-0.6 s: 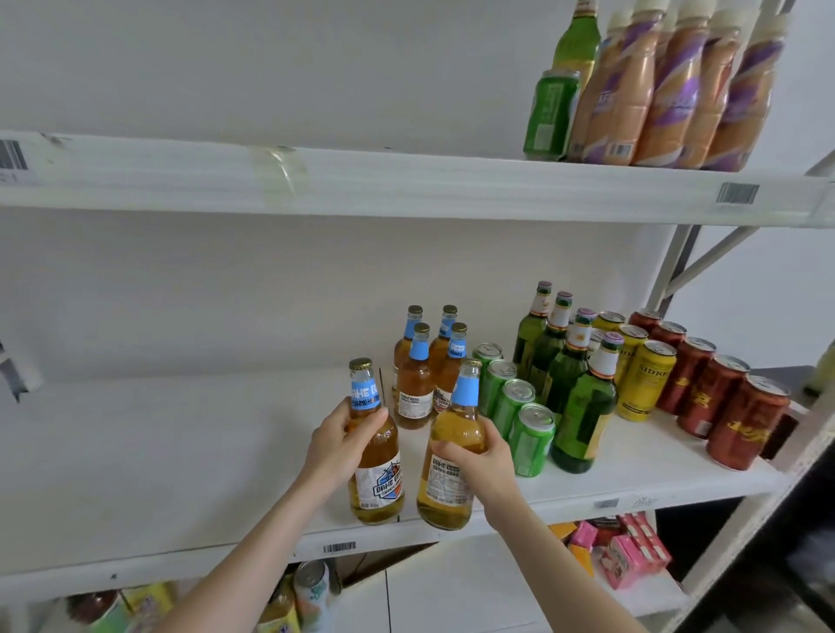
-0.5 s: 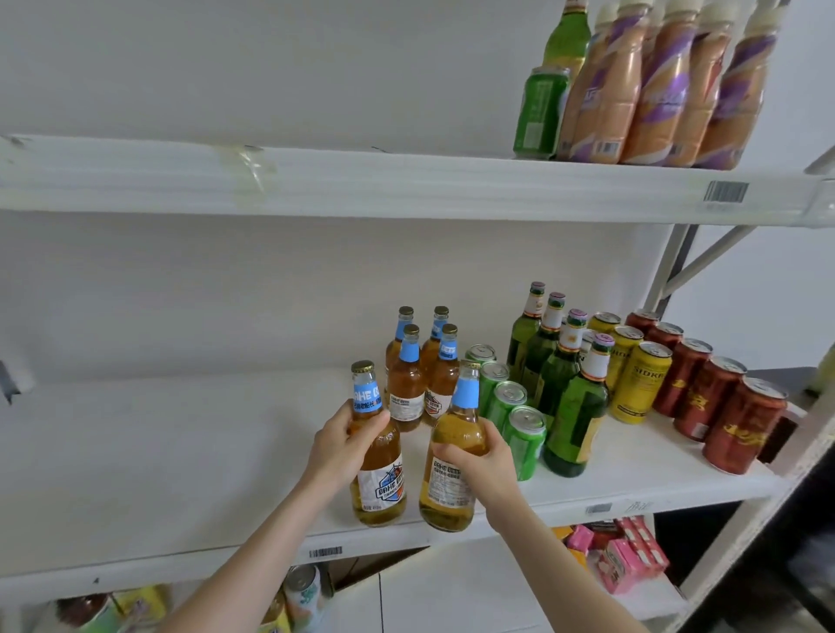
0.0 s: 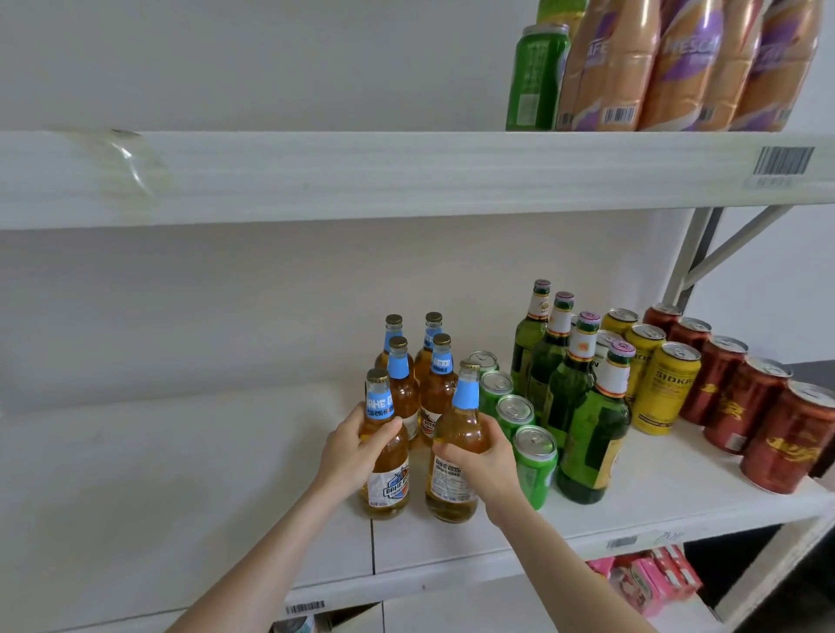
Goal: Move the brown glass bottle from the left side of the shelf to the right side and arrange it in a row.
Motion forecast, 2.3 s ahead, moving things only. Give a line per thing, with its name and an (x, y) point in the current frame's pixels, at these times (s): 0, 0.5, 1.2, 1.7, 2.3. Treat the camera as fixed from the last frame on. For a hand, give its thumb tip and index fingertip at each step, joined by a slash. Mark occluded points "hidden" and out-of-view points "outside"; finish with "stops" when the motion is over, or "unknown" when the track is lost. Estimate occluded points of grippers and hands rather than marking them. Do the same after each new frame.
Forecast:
brown glass beer bottle with blue neck label: (384, 454) (391, 440) (391, 445) (400, 443) (400, 443)
brown glass beer bottle with blue neck label: (458, 452) (456, 434) stops
left hand: (398, 419)/(390, 404) (407, 412)/(400, 395) (396, 497)/(375, 464) (407, 488)/(379, 459) (410, 488)/(384, 458)
right hand: (434, 450)/(461, 416) (433, 442)/(461, 401) (440, 469)/(470, 421) stops

